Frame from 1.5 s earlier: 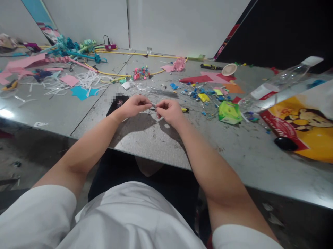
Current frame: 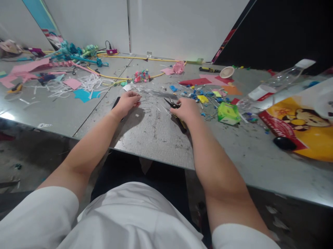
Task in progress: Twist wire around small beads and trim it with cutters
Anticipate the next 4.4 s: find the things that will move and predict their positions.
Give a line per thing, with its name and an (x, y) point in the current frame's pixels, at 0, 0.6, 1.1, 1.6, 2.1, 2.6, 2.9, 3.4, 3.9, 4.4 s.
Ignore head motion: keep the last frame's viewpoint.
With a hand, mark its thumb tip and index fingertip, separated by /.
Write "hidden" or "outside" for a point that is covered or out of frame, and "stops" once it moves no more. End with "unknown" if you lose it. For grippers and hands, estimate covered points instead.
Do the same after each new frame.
yellow and black wire cutters: (178, 112) (187, 115) stops
thin wire with small clear beads: (140, 102) (142, 100) (139, 98) (140, 99) (140, 98) (140, 98) (141, 98) (152, 114) stops
short thin silver wire: hidden hidden hidden (139, 142) (134, 143) (130, 148) (128, 152) (159, 104) (152, 110) hidden
left hand: (142, 98)/(137, 96) (143, 98)/(139, 93) (142, 95)/(138, 92) (141, 95)/(137, 93) (143, 99)/(137, 94) (140, 98)/(137, 91) (142, 99)/(138, 93) (155, 113)/(153, 109) (156, 109)/(151, 111) (152, 120)/(153, 112)
right hand: (171, 110)/(175, 106) (161, 113)/(161, 110) (144, 127)/(140, 124) (139, 136)/(140, 136) (136, 139)/(137, 145) (135, 156)/(134, 154) (126, 150)/(132, 154) (158, 97)/(159, 103) (147, 103)/(151, 109) (148, 99)/(154, 108)

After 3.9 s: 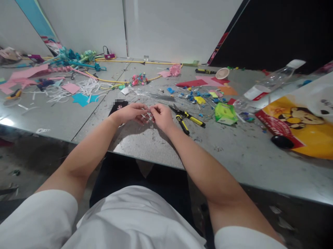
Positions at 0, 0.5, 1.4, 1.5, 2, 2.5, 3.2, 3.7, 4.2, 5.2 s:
left hand: (153, 111)/(149, 113) (150, 122)/(151, 114) (149, 124)/(146, 115) (149, 124)/(145, 116) (151, 120)/(147, 113) (147, 119)/(144, 116) (149, 116)/(143, 116) (150, 116)/(142, 116) (153, 116)/(147, 114) (152, 114)/(147, 115)
right hand: (145, 105)/(149, 112) (146, 102)/(152, 110) (145, 102)/(153, 111) (144, 103)/(152, 111) (148, 103)/(154, 111) (149, 97)/(156, 107) (149, 100)/(155, 108) (150, 99)/(155, 108) (147, 103)/(154, 113) (146, 105)/(152, 113)

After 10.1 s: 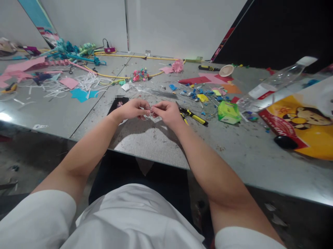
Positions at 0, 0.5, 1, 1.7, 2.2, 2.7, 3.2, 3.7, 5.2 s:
right hand: (144, 107)/(151, 110) (145, 105)/(151, 108) (146, 108)/(150, 108) (146, 108)/(149, 110) (146, 106)/(149, 108) (147, 108)/(149, 110) (149, 104)/(152, 106) (147, 102)/(152, 105) (147, 101)/(151, 103)

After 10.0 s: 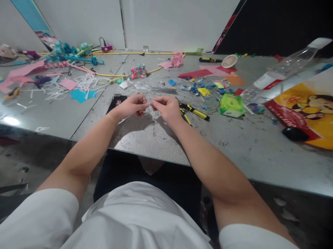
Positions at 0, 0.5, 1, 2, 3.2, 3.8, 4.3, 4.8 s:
right hand: (145, 100)/(151, 104) (146, 100)/(149, 103) (145, 101)/(149, 104) (145, 99)/(151, 104) (149, 107)/(151, 109) (149, 103)/(149, 107) (148, 105)/(147, 105) (147, 105)/(145, 101)

